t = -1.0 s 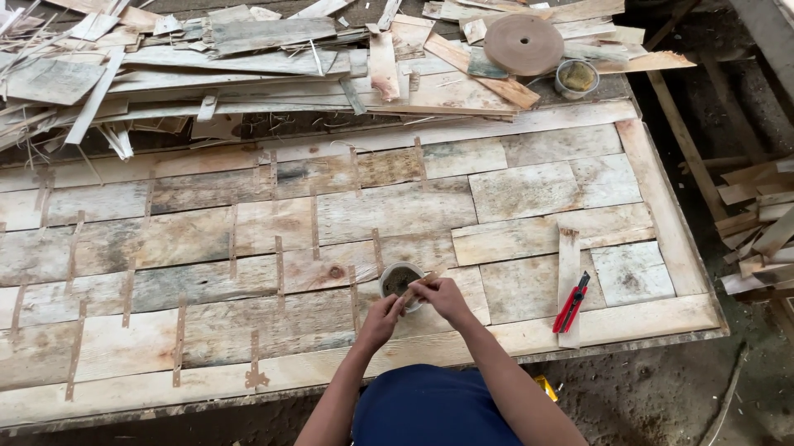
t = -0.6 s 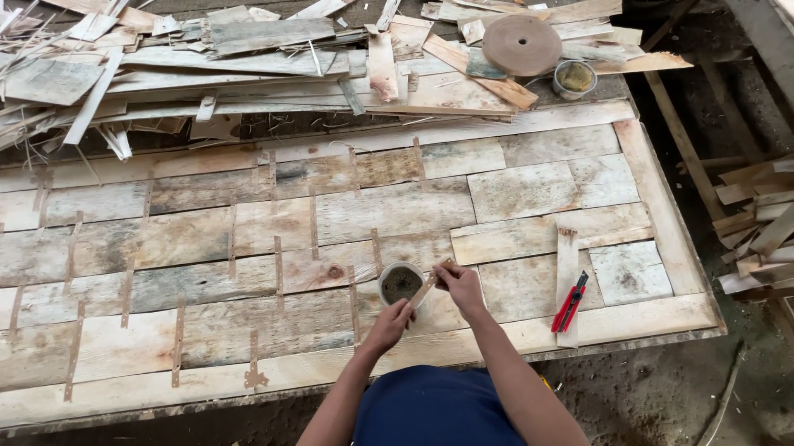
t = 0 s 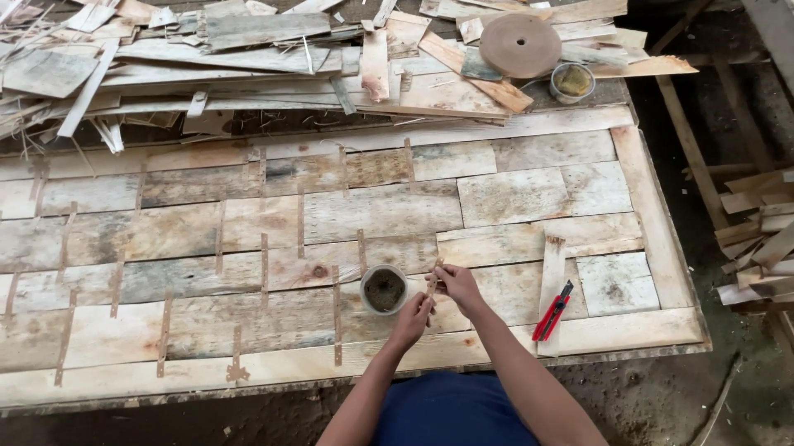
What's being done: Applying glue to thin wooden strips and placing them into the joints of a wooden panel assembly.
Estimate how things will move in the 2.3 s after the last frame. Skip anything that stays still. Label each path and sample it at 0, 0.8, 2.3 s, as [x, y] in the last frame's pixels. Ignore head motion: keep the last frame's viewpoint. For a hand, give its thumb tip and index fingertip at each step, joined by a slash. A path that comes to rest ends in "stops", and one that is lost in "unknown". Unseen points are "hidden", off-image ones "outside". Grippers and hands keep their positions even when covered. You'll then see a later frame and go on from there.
thin light-brown strip: [433, 282] [437, 253] [437, 250]
left hand: [430, 299]/[435, 305] [438, 264]/[445, 270] [437, 274]/[445, 280]
right hand: [434, 266]/[430, 270] [433, 241]/[434, 245] [433, 242]/[438, 248]

